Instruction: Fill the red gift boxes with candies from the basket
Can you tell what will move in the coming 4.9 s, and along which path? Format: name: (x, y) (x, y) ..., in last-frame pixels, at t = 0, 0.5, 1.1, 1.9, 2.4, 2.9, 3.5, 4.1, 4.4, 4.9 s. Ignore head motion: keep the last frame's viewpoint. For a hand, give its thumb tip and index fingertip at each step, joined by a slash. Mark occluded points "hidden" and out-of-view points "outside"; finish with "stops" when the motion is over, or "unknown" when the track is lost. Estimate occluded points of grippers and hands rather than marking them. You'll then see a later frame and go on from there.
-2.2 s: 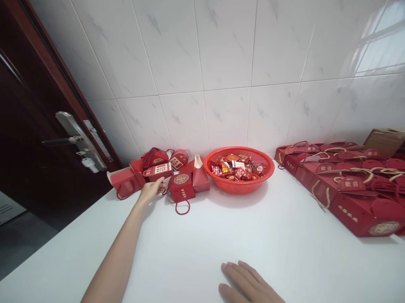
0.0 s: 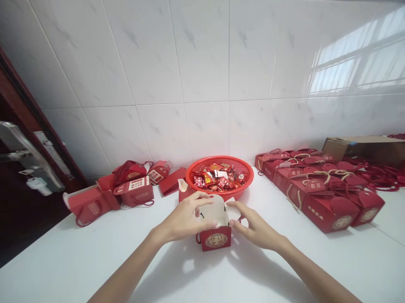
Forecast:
left hand: (217, 222)/(217, 203) (219, 247)/(216, 203) (218, 191)/(220, 187) (221, 195)/(224, 190) (223, 173)/(227, 170) (225, 171)/(225, 163) (224, 165)/(224, 166) (227, 168)/(225, 168) (229, 168)/(226, 167) (226, 161)/(230, 171)
right hand: (230, 220)/(224, 205) (226, 221)/(222, 206) (230, 169)/(229, 170) (230, 165)/(230, 165) (229, 167)/(229, 166) (225, 172)/(225, 166) (227, 168)/(231, 169) (226, 167)/(231, 169) stops

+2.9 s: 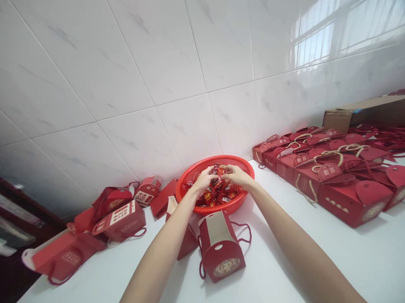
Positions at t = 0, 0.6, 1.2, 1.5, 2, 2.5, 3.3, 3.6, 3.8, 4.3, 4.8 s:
handful of wrapped candies: (220, 173) (218, 173) (218, 173) (218, 171) (219, 174) (233, 166) (231, 166) (231, 165) (230, 166) stops
left hand: (220, 176)/(219, 166) (218, 170)/(218, 170) (222, 173)/(219, 172) (223, 173)/(220, 171) (219, 165)/(226, 174) (218, 205)/(217, 199) (216, 200)/(216, 200) (212, 182)/(211, 183) (208, 178)/(208, 179) (208, 183)/(214, 174) (210, 184)/(214, 181)
right hand: (221, 178)/(219, 170) (221, 172)/(227, 173) (220, 171)/(226, 173) (219, 170)/(223, 173) (219, 171)/(224, 171) (231, 159)/(234, 158) (229, 161)/(231, 161) (228, 161)/(230, 161) (227, 161)/(229, 161) (225, 163)/(229, 163) (225, 163)/(228, 165)

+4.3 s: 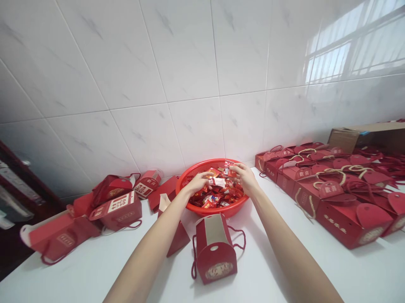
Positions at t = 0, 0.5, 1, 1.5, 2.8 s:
left hand: (209, 184)/(216, 175) (210, 186)/(215, 182) (216, 200)/(220, 191) (215, 196)/(218, 180) (210, 166)/(212, 171)

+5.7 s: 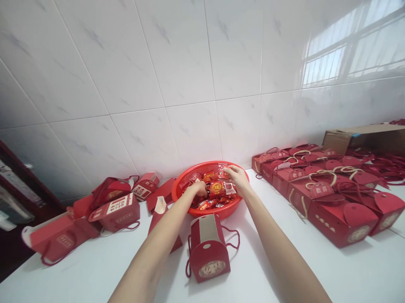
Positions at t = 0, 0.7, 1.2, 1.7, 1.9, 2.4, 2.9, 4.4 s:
left hand: (205, 196)/(206, 196) (208, 178)/(207, 178) (207, 186)/(209, 181) (210, 183)/(210, 175) (212, 181)/(211, 168) (212, 204)/(213, 194) (195, 183)/(204, 179) (207, 192)/(210, 181)

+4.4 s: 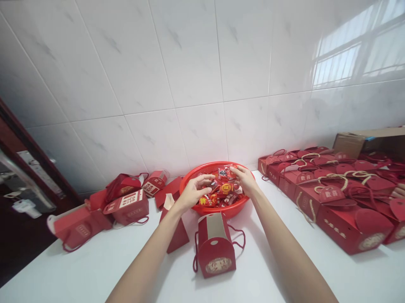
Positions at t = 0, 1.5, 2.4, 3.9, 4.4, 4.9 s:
red gift box with gold emblem and cord handles: (215, 247) (213, 250) (210, 254) stops
handful of wrapped candies: (226, 174) (215, 226) (204, 252) (204, 252) hidden hidden
left hand: (214, 190)/(217, 180) (205, 245)/(208, 220) (206, 269)/(206, 201) (208, 271)/(209, 200) (209, 236)/(218, 203) (203, 232)/(205, 215)
right hand: (229, 167)/(231, 171) (208, 204)/(215, 206) (208, 222)/(198, 228) (216, 236)/(208, 219) (213, 265)/(206, 248) (222, 250)/(216, 245)

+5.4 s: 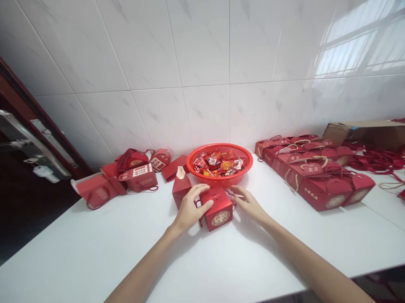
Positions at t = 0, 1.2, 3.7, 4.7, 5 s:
red gift box with gold emblem and cord handles: (216, 209) (227, 216) (380, 205) (384, 209) (384, 209)
left hand: (211, 200)/(211, 191) (225, 213)/(222, 195) (211, 198)/(211, 196) (175, 176)/(172, 181) (177, 166)/(179, 166)
right hand: (230, 197)/(226, 190) (229, 199)/(230, 197) (389, 178)/(397, 174) (242, 198)/(236, 199) (226, 185)/(225, 184)

